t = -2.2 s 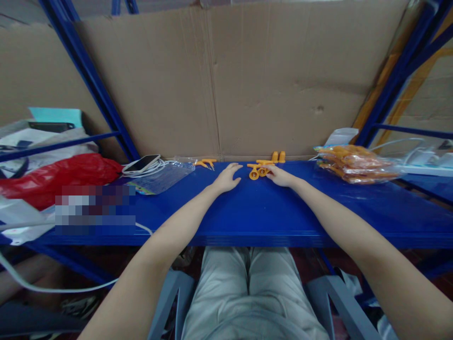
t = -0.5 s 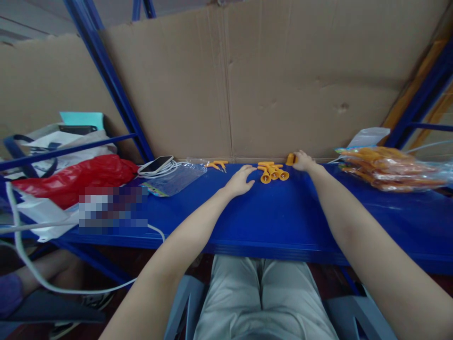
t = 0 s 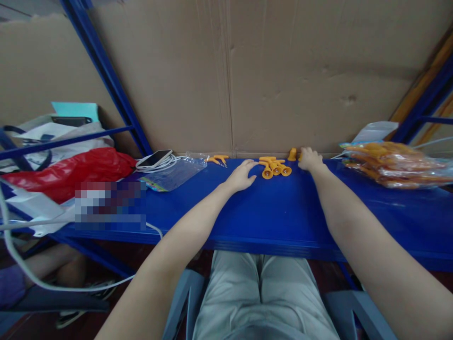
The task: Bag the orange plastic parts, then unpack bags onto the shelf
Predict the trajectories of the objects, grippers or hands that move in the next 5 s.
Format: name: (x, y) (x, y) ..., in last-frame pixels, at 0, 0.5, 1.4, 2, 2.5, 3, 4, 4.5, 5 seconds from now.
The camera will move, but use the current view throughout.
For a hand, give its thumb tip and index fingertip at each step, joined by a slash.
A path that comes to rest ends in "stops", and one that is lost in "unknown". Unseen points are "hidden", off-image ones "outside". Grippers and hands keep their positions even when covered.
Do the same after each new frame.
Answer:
orange plastic cone sleeve: (299, 155) (305, 160) (317, 169) (319, 168) (316, 168) stops
orange T-handle corkscrew: (213, 160) (213, 160) (213, 160) (213, 160) (213, 160) (213, 159) (231, 162) (233, 167) (239, 174)
left hand: (254, 176)/(259, 164) (254, 176)/(259, 164) (254, 176)/(260, 165) (254, 177)/(258, 165) (240, 170)/(240, 160) (218, 169)/(220, 159) (228, 165)/(230, 163) (235, 169)/(235, 167) (240, 173)/(239, 170)
right hand: (298, 161)/(300, 150) (306, 157)/(305, 151) (311, 172)/(311, 171) (309, 174)/(315, 171) (310, 175)/(312, 174) (309, 174)/(310, 171) (308, 175)/(310, 173) stops

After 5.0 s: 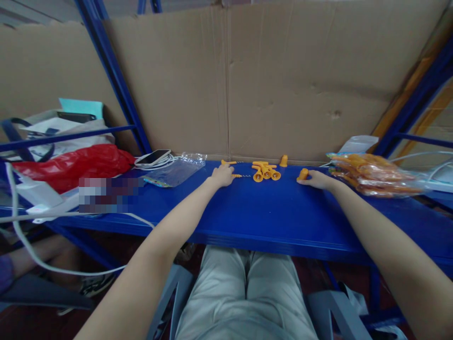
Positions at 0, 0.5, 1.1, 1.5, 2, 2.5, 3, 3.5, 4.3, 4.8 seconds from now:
orange plastic cone sleeve: (303, 175) (295, 173) (285, 171) (273, 169) (273, 169) (273, 169) (271, 171) (266, 170) stops
orange T-handle corkscrew: (232, 176) (232, 174) (239, 170) (242, 171) stops
left hand: (233, 175)/(233, 173) (227, 173)/(229, 172) (238, 175)/(238, 169) (239, 176)/(240, 170) (239, 176)/(239, 169) (238, 175)/(239, 169) (240, 175)/(241, 168) (244, 174)/(245, 168) stops

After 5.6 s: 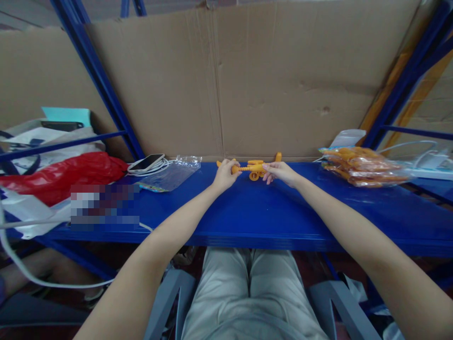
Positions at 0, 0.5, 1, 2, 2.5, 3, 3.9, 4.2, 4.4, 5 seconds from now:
orange plastic cone sleeve: (258, 168) (258, 166) (257, 167) (257, 166) (256, 169) (256, 168) (256, 170) (257, 168) (252, 165) (242, 170)
orange T-handle corkscrew: (238, 169) (238, 168) (237, 169) (237, 169) (237, 171) (237, 170) (237, 170) (236, 168) (232, 164) (228, 168)
left hand: (238, 173)/(239, 167) (239, 171)/(240, 165) (238, 172)/(238, 167) (238, 171)/(239, 166) (238, 173)/(238, 168) (238, 173)/(238, 168) (237, 172)/(239, 167) (237, 170)/(238, 165) (232, 168)/(233, 163) (224, 172)/(229, 169)
right hand: (259, 165)/(261, 170) (260, 159)/(263, 169) (256, 171)/(260, 167) (257, 170)/(258, 164) (257, 175)/(259, 167) (257, 175)/(258, 169) (257, 174)/(259, 171) (257, 173)/(259, 165) (263, 169)/(263, 158) (273, 178)/(267, 170)

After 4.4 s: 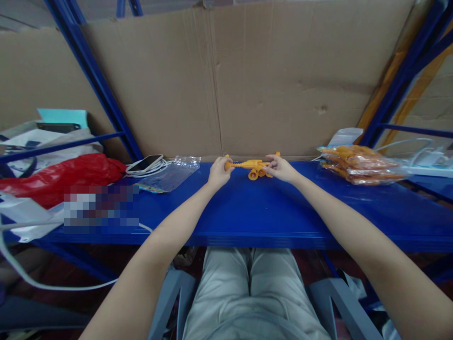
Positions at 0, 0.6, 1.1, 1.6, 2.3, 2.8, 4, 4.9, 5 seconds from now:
orange plastic cone sleeve: (251, 164) (242, 169) (237, 179) (246, 176) (248, 175) (239, 172) stops
orange T-handle corkscrew: (231, 164) (227, 168) (230, 174) (246, 168) (243, 166) stops
orange T-handle corkscrew: (219, 164) (219, 164) (219, 164) (219, 164) (219, 164) (228, 161) (228, 170) stops
left hand: (231, 168)/(232, 163) (223, 172)/(228, 169) (224, 173)/(230, 175) (241, 170)/(245, 172) (252, 168)/(249, 172) (235, 162)/(237, 161) (226, 170)/(223, 166) (226, 172)/(222, 171) (226, 170)/(220, 170)
right hand: (262, 168)/(262, 158) (272, 177)/(266, 170) (272, 178)/(265, 167) (272, 178)/(266, 167) (270, 177)/(265, 167) (271, 176)/(266, 166) (271, 176)/(267, 166) (263, 176)/(261, 160) (257, 177)/(257, 161)

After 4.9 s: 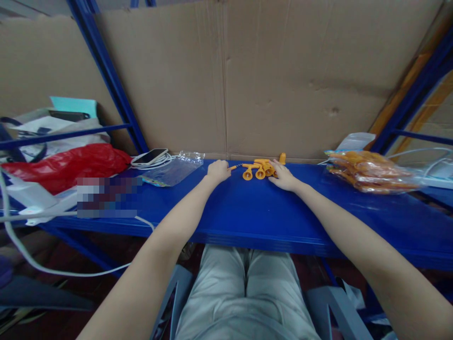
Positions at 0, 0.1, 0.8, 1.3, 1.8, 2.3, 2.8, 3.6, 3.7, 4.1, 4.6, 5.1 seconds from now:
orange plastic cone sleeve: (282, 159) (282, 159) (282, 159) (282, 159) (282, 159) (283, 157) (284, 158) (283, 146) (279, 147) (271, 169) (273, 171) (267, 172)
orange T-handle corkscrew: (231, 168) (230, 168) (225, 170) (225, 169) (225, 170) (225, 171) (225, 172) (233, 166) (233, 167) (241, 170) (242, 171) (247, 172)
left hand: (230, 170)/(226, 169) (229, 168)/(224, 167) (226, 169)/(220, 167) (225, 171)/(220, 169) (223, 173)/(220, 169) (221, 173)/(218, 170) (219, 176)/(217, 170) (231, 167)/(234, 166) (234, 167)/(236, 167) (241, 171)/(244, 170) (241, 171)/(243, 170) (246, 172)/(248, 172)
right hand: (267, 177)/(266, 160) (261, 177)/(262, 161) (247, 172)/(251, 164) (247, 171)/(250, 160) (245, 167)/(247, 160) (281, 160)/(279, 158) (276, 164)/(277, 160) (282, 151)/(284, 141) (279, 152)/(279, 141) (275, 172)/(268, 166) (275, 174)/(269, 167) (269, 175)/(262, 168)

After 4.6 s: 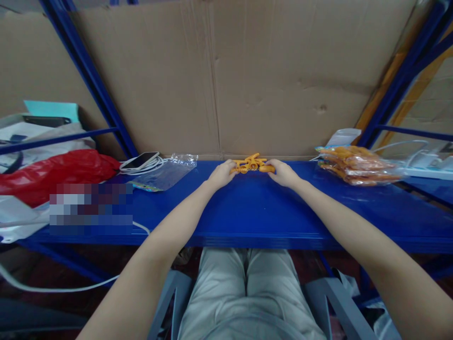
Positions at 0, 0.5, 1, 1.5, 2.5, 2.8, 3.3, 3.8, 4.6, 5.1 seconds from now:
orange plastic cone sleeve: (267, 169) (261, 170) (258, 167) (258, 168) (259, 165) (259, 165) (259, 165) (261, 168) (260, 166) (257, 167)
right hand: (269, 172)/(262, 166) (263, 173)/(256, 167) (260, 171)/(259, 162) (259, 167)/(260, 164) (260, 169)/(262, 161) (259, 170)/(261, 161) (259, 168)/(262, 167) (265, 156)/(265, 172) (262, 159)/(264, 170) (261, 165)/(261, 167)

